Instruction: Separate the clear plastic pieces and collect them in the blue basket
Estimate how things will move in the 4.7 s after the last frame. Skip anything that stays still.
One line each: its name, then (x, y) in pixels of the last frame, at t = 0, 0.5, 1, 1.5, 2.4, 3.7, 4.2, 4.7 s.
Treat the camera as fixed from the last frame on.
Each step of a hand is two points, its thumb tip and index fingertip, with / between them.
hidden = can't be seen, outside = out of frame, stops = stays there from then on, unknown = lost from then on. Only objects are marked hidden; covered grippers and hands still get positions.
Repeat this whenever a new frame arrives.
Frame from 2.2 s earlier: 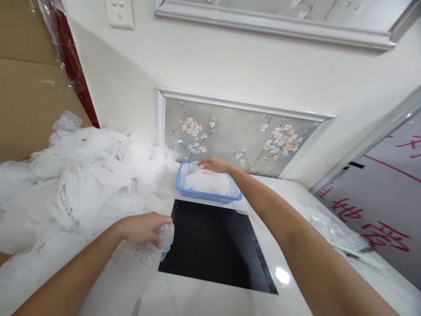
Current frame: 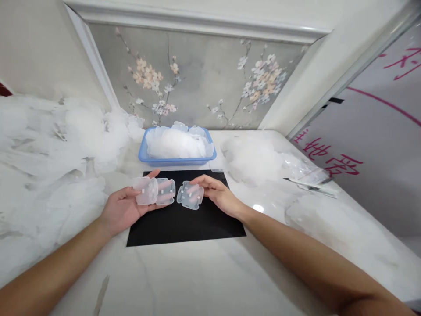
stack of clear plastic pieces: (190, 195) (192, 193) (190, 188) (208, 197) (208, 204) (209, 210) (210, 207) (208, 204)
clear plastic piece: (163, 191) (163, 191) (164, 192) (167, 194) (183, 197) (183, 200) (185, 196) (186, 194)
handful of clear plastic pieces: hidden hidden hidden hidden hidden (95, 221) (95, 224) (146, 201)
left hand: (141, 189)/(158, 172) (135, 196)/(149, 186) (137, 194)/(150, 187) (137, 196)/(151, 191) (151, 184)/(160, 172) (82, 216)/(101, 191) (78, 225)/(102, 215) (156, 190)/(153, 184)
right hand: (201, 194)/(191, 184) (194, 191)/(202, 195) (198, 184)/(191, 178) (201, 194)/(192, 192) (190, 188)/(187, 184) (191, 190)/(189, 189) (194, 188)/(192, 186) (195, 184)/(192, 183)

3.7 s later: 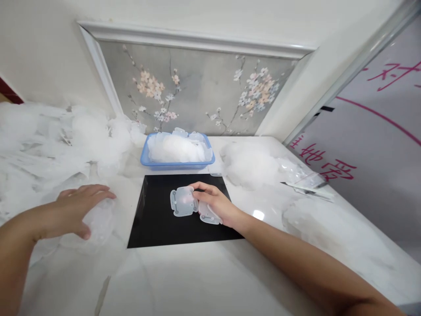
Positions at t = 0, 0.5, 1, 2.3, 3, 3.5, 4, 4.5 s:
stack of clear plastic pieces: (208, 211) (209, 208) (208, 206) (210, 207) (213, 205) (200, 203) (204, 217) (210, 208)
handful of clear plastic pieces: (99, 221) (98, 224) (149, 202) (158, 211) (159, 208) (165, 211) (158, 221) (159, 219)
left hand: (87, 216)/(105, 192) (83, 224)/(106, 216) (158, 191)/(155, 186) (164, 210)/(160, 178) (167, 200)/(165, 183) (166, 214)/(170, 183) (164, 217)/(171, 186) (166, 213)/(172, 186)
right hand: (191, 192)/(189, 191) (194, 190)/(192, 189) (194, 187)/(192, 185) (195, 191)/(189, 184) (197, 187)/(193, 189) (190, 207)/(188, 204) (187, 199)/(191, 201) (193, 187)/(192, 188)

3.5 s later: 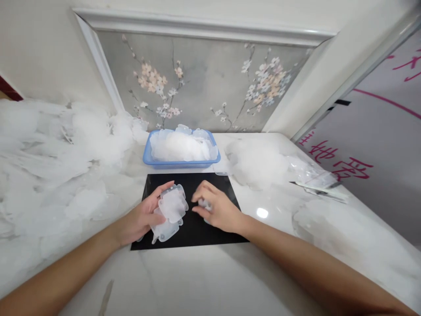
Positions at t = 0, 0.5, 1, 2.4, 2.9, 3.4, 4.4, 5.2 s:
stack of clear plastic pieces: (205, 205) (210, 220) (217, 211) (212, 214) (219, 211) (217, 212) (234, 188) (219, 209)
handful of clear plastic pieces: (169, 213) (161, 224) (162, 221) (162, 226) (168, 210) (160, 203) (165, 212) (160, 216)
left hand: (170, 217)/(174, 183) (168, 219)/(174, 186) (170, 215)/(175, 186) (167, 215)/(171, 178) (171, 198)/(162, 204) (165, 187)/(161, 195) (171, 204)/(175, 194) (167, 196)/(169, 199)
right hand: (195, 209)/(193, 206) (192, 201)/(196, 203) (198, 188)/(196, 188) (197, 189)/(193, 191) (200, 191)/(196, 191) (199, 193)/(194, 191) (225, 172)/(219, 165) (207, 194)/(199, 182)

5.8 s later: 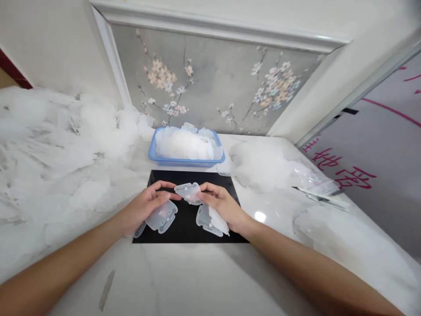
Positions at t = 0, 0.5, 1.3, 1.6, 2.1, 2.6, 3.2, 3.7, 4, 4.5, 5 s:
stack of clear plastic pieces: (212, 219) (218, 211) (205, 213) (206, 215) (206, 220) (218, 219) (218, 208) (207, 220) (223, 220) (229, 221) (226, 216)
handful of clear plastic pieces: (162, 216) (170, 196) (179, 206) (179, 207) (180, 207) (189, 198) hidden hidden hidden hidden hidden
clear plastic piece: (139, 229) (139, 229) (139, 229) (139, 229) (139, 229) (154, 214) (171, 196) (176, 199) (187, 199) (192, 205) (191, 202)
small cluster of clear plastic pieces: hidden hidden hidden hidden hidden hidden hidden hidden hidden (104, 188) (127, 194)
left hand: (174, 193)/(175, 188) (169, 192)/(171, 178) (174, 197)/(180, 184) (171, 207)/(182, 184) (165, 210)/(180, 183) unknown
right hand: (195, 193)/(194, 196) (200, 189)/(196, 188) (194, 207)/(184, 190) (194, 207)/(186, 189) (194, 206)/(190, 206) (199, 194)/(194, 191) (205, 186)/(205, 191) (190, 207)/(183, 196) (201, 192)/(196, 200) (204, 193)/(208, 202) (201, 187)/(203, 197)

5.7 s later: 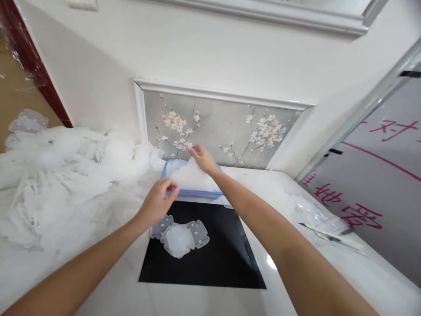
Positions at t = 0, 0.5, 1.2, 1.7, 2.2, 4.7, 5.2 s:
blue plastic basket: (192, 180) (193, 177) (372, 227) hidden outside (189, 190) (189, 190)
left hand: (179, 188)/(180, 192) (213, 181)/(214, 169) outside unknown
right hand: (190, 149)/(190, 150) (217, 173)/(220, 172) outside unknown

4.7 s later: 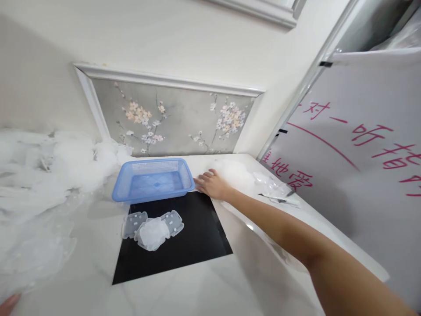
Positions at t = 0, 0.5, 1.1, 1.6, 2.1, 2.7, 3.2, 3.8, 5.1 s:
large clump of clear plastic pieces: hidden hidden hidden hidden outside outside (103, 264) (110, 266) (110, 266)
right hand: (198, 187)/(193, 181) (207, 177)/(203, 173) (205, 170)/(198, 169) (174, 253)/(164, 261) outside outside (107, 275)/(58, 297) (158, 244)/(129, 237) (199, 222)/(189, 201)

